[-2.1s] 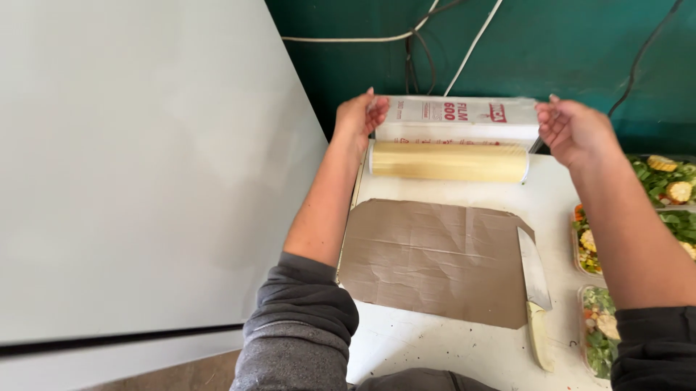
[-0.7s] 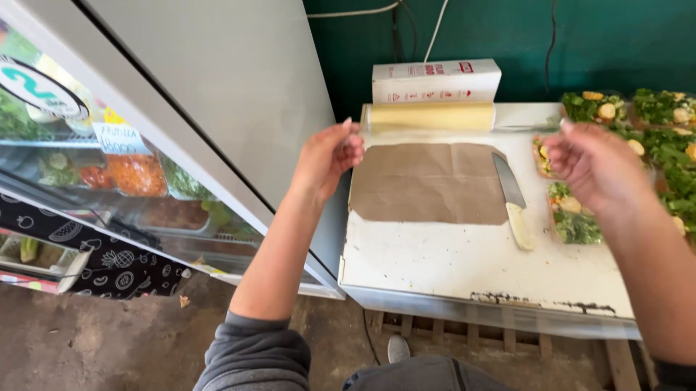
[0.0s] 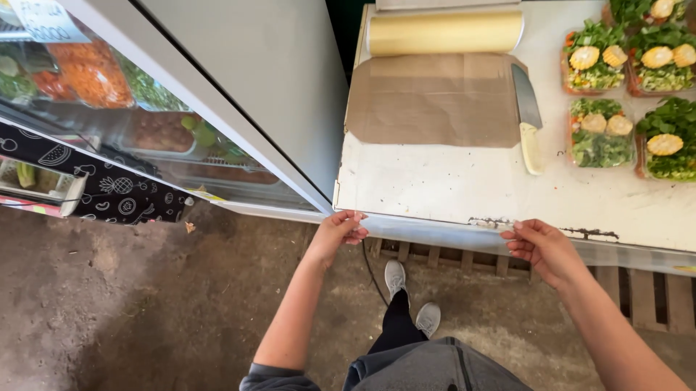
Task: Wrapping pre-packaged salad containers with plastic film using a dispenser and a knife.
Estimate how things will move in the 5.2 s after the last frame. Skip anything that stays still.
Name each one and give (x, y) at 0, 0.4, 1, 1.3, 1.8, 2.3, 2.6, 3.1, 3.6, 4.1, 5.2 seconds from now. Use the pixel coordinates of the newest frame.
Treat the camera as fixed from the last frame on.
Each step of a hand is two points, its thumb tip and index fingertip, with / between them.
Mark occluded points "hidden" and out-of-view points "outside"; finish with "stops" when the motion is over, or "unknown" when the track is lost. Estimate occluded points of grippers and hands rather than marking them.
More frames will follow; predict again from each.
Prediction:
clear salad container with corn slices: (595, 61) (595, 61) (595, 61) (595, 61) (595, 61) (595, 61) (595, 61) (595, 61) (614, 62) (563, 35) (467, 103)
clear sheet of plastic film: (435, 147) (438, 145) (439, 151) (438, 155) (439, 156) (454, 158) stops
left hand: (357, 216)/(364, 218) (366, 224)/(368, 224) (373, 221)/(367, 223) (375, 222)/(364, 227) (378, 221)/(363, 226) (352, 237)/(350, 241) (512, 54)/(514, 47) (619, 24)/(599, 25) (611, 32)/(589, 43) (520, 24)/(513, 33) (424, 109)/(423, 113)
right hand: (522, 224)/(520, 230) (494, 236)/(493, 240) (484, 240)/(485, 243) (487, 241)/(486, 244) (495, 247)/(495, 246) (569, 193)/(560, 190) (627, 78)/(616, 86) (640, 91)/(620, 115) (637, 94)/(622, 105) (612, 53)/(601, 58) (502, 97)/(493, 106)

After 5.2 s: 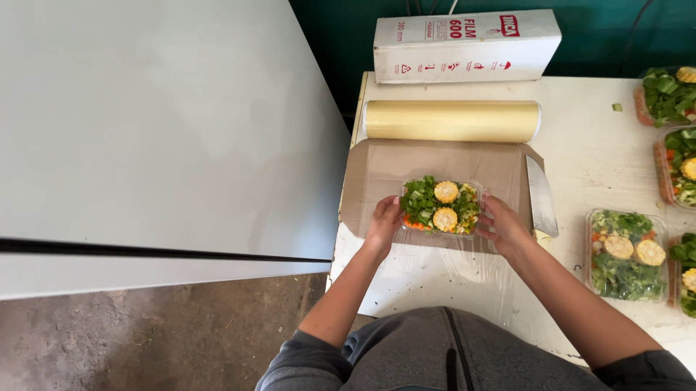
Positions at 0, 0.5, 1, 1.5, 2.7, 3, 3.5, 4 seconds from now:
clear salad container with corn slices: (440, 206) (419, 211) stops
clear sheet of plastic film: (435, 250) (435, 250) (435, 250) (412, 232) (415, 233) (415, 238) (409, 251) (425, 211)
left hand: (395, 201)/(398, 198) (383, 226)/(387, 218) (372, 304)/(370, 281) (349, 322)/(333, 295) (336, 309)/(334, 308) (336, 314)/(338, 309) (321, 308)/(324, 314) (339, 173)/(345, 179)
right hand: (485, 195)/(477, 199) (490, 227)/(483, 223) (463, 300)/(476, 290) (455, 351)/(472, 352) (458, 350)/(465, 354) (458, 350)/(466, 348) (472, 343)/(471, 350) (527, 203)/(523, 213)

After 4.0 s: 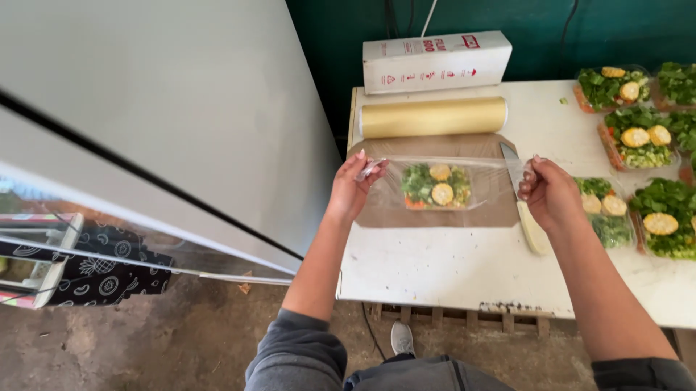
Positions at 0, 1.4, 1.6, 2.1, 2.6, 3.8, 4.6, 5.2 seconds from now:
kitchen knife with cream handle: (520, 198) (520, 198) (520, 198) (523, 210) (494, 169) (577, 187) (536, 184) (536, 184)
clear sheet of plastic film: (444, 185) (430, 185) (433, 187) (433, 187) (433, 187) (433, 187) (433, 187) (429, 207)
left hand: (361, 156)/(367, 161) (367, 173)/(366, 173) (379, 170)/(376, 166) (433, 165)/(437, 174) (386, 187)/(385, 179) (383, 189)/(385, 182) (419, 179)/(424, 186) (368, 173)/(380, 182)
right hand: (537, 160)/(535, 170) (489, 162)/(483, 164) (498, 185)/(502, 183) (512, 255)/(541, 241) (519, 194)/(521, 183) (596, 216)/(599, 216) (450, 155)/(431, 179) (472, 169)/(457, 178)

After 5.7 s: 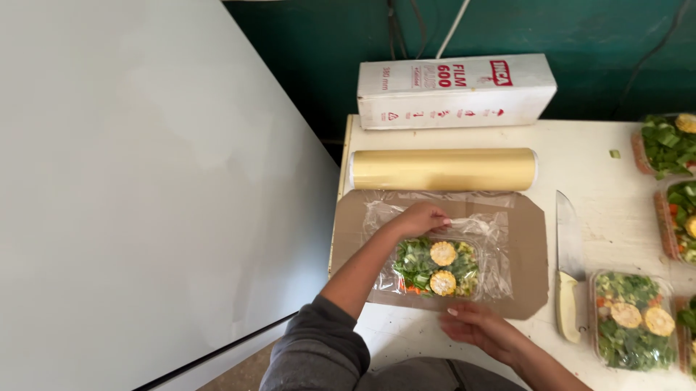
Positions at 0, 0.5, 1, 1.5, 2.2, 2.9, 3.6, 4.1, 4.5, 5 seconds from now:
clear salad container with corn slices: (436, 267) (435, 264) (436, 256) (440, 270) (452, 268) (454, 271) (457, 264) (455, 253) (457, 250) (450, 249)
clear sheet of plastic film: (438, 252) (440, 254) (444, 247) (457, 255) (467, 253) (471, 256) (456, 250) (452, 250) (454, 246) (447, 246)
left hand: (448, 221)/(449, 225) (443, 236)/(443, 233) (422, 202)/(438, 216) (425, 224)/(444, 234) (432, 230)/(459, 221) (433, 239)/(459, 227) (435, 234)/(458, 217) (435, 222)/(448, 206) (437, 206)/(453, 213) (433, 207)/(448, 216)
right hand: (450, 309)/(443, 311) (453, 292)/(447, 283) (463, 281)/(454, 274) (540, 210)/(532, 201) (549, 182)/(545, 192) (552, 177)/(548, 187) (492, 188)/(496, 192) (464, 218)/(456, 212) (477, 220)/(463, 215) (496, 213)/(472, 215)

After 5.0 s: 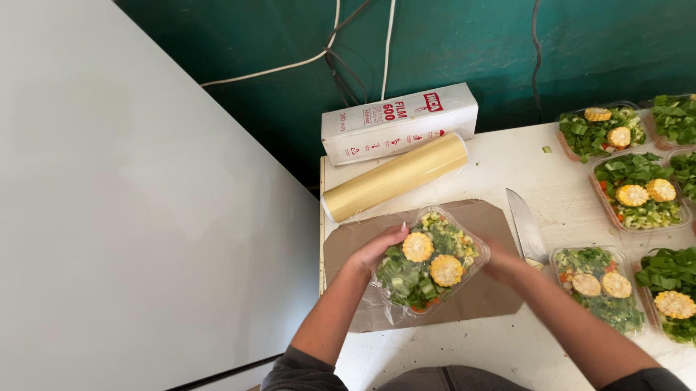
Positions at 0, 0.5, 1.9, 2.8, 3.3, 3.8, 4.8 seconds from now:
clear salad container with corn slices: (431, 260) (438, 247) (437, 272) (431, 276) (428, 275) stops
left hand: (407, 224)/(425, 232) (415, 196)/(432, 223) (398, 263)/(431, 240) (396, 265)/(434, 250) (392, 262)/(429, 247) (398, 263)/(431, 247) (406, 262)/(428, 238)
right hand: (467, 222)/(449, 229) (472, 210)/(455, 217) (444, 196)/(435, 188) (458, 221)/(457, 204) (475, 204)/(479, 199) (443, 213)/(455, 215) (438, 184)/(452, 181)

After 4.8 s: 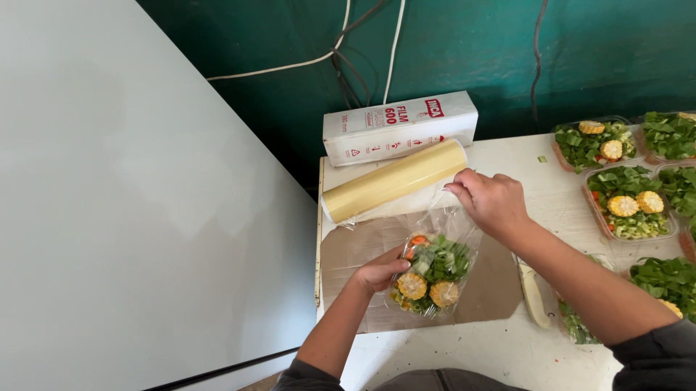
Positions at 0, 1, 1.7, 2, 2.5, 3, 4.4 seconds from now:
clear salad container with corn slices: (432, 274) (435, 256) (470, 225) (541, 216) (574, 217) (575, 214) (585, 221)
yellowish roll of plastic film: (394, 181) (394, 181) (394, 181) (394, 181) (394, 181) (394, 181) (413, 185)
clear sheet of plastic film: (437, 260) (435, 256) (470, 225) (541, 216) (574, 217) (575, 214) (585, 221)
left hand: (409, 265)/(430, 241) (410, 227)/(427, 219) (434, 201)/(455, 201) (506, 186)/(524, 188) (535, 199)/(530, 210) (535, 203)/(534, 207) (368, 233)/(350, 222)
right hand: (446, 188)/(461, 185) (430, 220)/(427, 219) (502, 212)/(493, 205) (584, 206)/(563, 203) (611, 204)/(591, 214) (603, 203)/(602, 205) (475, 188)/(478, 190)

